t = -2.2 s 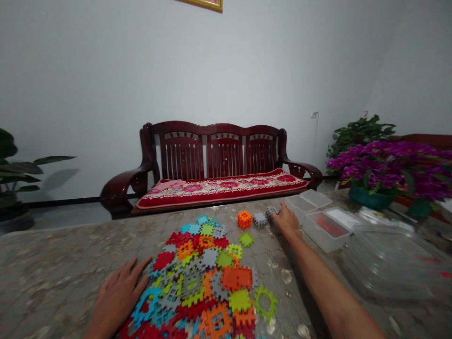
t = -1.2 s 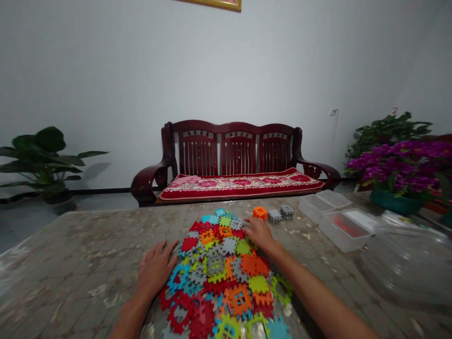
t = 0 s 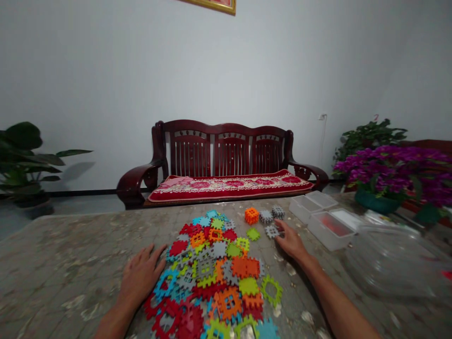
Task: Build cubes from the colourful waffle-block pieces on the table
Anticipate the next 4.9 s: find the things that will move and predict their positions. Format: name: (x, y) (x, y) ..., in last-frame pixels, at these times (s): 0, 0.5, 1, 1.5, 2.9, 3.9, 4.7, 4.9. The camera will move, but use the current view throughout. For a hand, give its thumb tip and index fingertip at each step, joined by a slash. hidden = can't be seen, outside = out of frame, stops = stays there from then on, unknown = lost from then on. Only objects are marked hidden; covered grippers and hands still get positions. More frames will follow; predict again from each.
grey waffle piece: (273, 231) (273, 231) (275, 231) (269, 216) (265, 217) hidden hidden hidden
solid grey waffle piece: (219, 249) (219, 249) (219, 249) (219, 249) (219, 249) (217, 249) (270, 238) (269, 237)
right hand: (279, 238)/(273, 221) (273, 237)/(276, 225) (277, 237)/(279, 225) (273, 221)/(277, 210) (261, 223)/(260, 216) (223, 249)/(221, 245) (279, 230)/(276, 228) (269, 239)/(274, 230)

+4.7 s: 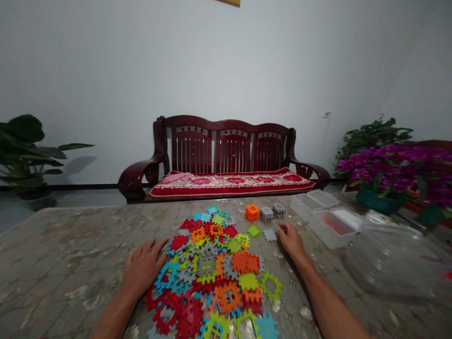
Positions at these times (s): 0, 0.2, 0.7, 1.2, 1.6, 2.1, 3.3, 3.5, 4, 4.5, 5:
solid grey waffle piece: (270, 234) (268, 234) (271, 231) (271, 213) (266, 210) stops
grey window waffle piece: (206, 264) (206, 264) (206, 264) (206, 264) (206, 264) (206, 264) (206, 264) (206, 264) (206, 264) (207, 260) (268, 227)
right hand: (278, 227)/(276, 224) (269, 235)/(273, 227) (274, 236)/(276, 225) (272, 218)/(278, 210) (267, 213)/(272, 206) (263, 224)/(261, 219) (264, 225)/(259, 228) (263, 227)/(257, 226) (237, 240)/(233, 231) (208, 272)/(202, 264) (264, 231)/(258, 225)

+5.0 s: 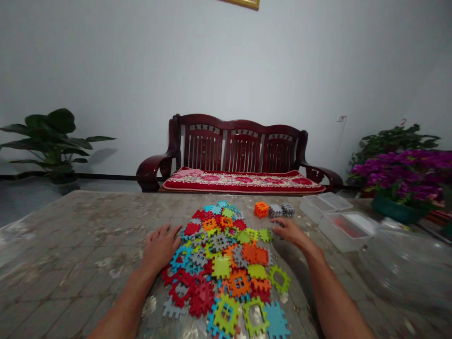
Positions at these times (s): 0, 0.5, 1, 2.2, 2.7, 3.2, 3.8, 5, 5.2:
grey window waffle piece: (278, 224) (289, 230) (285, 228) (290, 207) stops
grey window waffle piece: (220, 242) (220, 242) (220, 242) (220, 242) (220, 242) (220, 242) (220, 240) (285, 230) (287, 229)
right hand: (274, 227)/(268, 222) (281, 237)/(284, 230) (287, 233)/(287, 227) (292, 208)/(297, 201) (292, 207)/(296, 201) (246, 224)/(241, 222) (218, 249)/(218, 232) (281, 235)/(286, 225) (285, 235)/(287, 223)

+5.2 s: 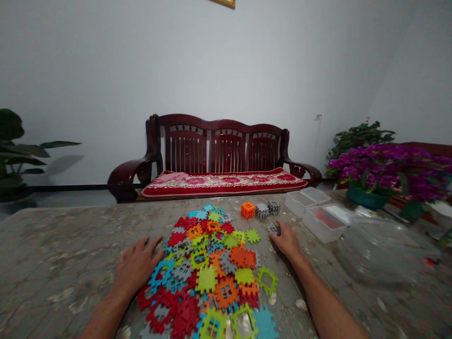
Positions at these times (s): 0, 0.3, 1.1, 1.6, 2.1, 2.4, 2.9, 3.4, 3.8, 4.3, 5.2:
grey window waffle piece: (273, 228) (274, 228) (276, 204) (274, 204) (274, 204) (274, 204) (274, 204) (274, 204) (274, 204) (274, 204) hidden
solid grey waffle piece: (227, 262) (227, 262) (227, 262) (227, 262) (227, 262) (227, 262) (228, 255) (247, 223) (263, 228) (262, 228) (277, 206)
right hand: (272, 233)/(274, 222) (275, 233)/(277, 224) (274, 204)/(282, 197) (279, 205)/(282, 199) (245, 245)/(242, 239) (228, 270)/(222, 242) (221, 268)/(218, 242) (243, 227)/(243, 216) (268, 221)/(266, 218) (265, 235)/(263, 222) (278, 211)/(282, 205)

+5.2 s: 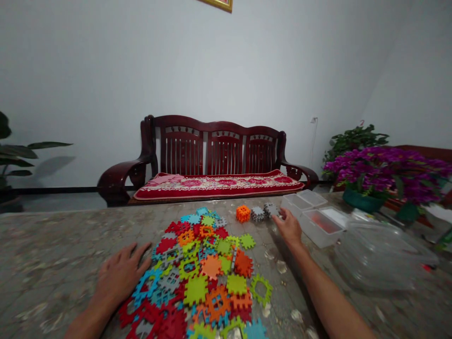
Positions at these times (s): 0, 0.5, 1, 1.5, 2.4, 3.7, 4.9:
grey window waffle piece: hidden hidden hidden hidden (261, 237) (270, 206) (269, 206)
right hand: (273, 215)/(278, 208) (272, 206)/(278, 200) (271, 207)/(278, 201) (242, 246)/(235, 234) (270, 226)/(266, 223) (275, 207)/(281, 200) (211, 272)/(207, 249)

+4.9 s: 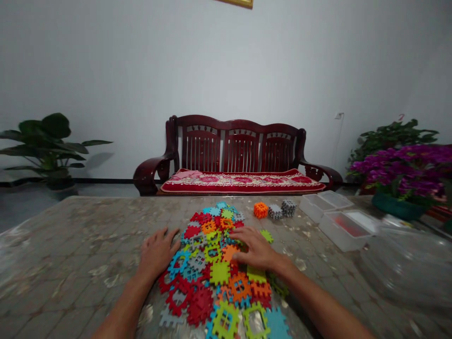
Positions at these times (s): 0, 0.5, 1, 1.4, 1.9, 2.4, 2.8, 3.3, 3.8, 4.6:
right hand: (232, 260)/(228, 239) outside/(218, 287) (224, 316)/(213, 279) (234, 256)/(225, 251) (246, 221)/(243, 226) (243, 215)/(237, 209) (237, 217)/(234, 206) (235, 215)/(237, 211) (231, 218)/(235, 213) (236, 220)/(235, 218)

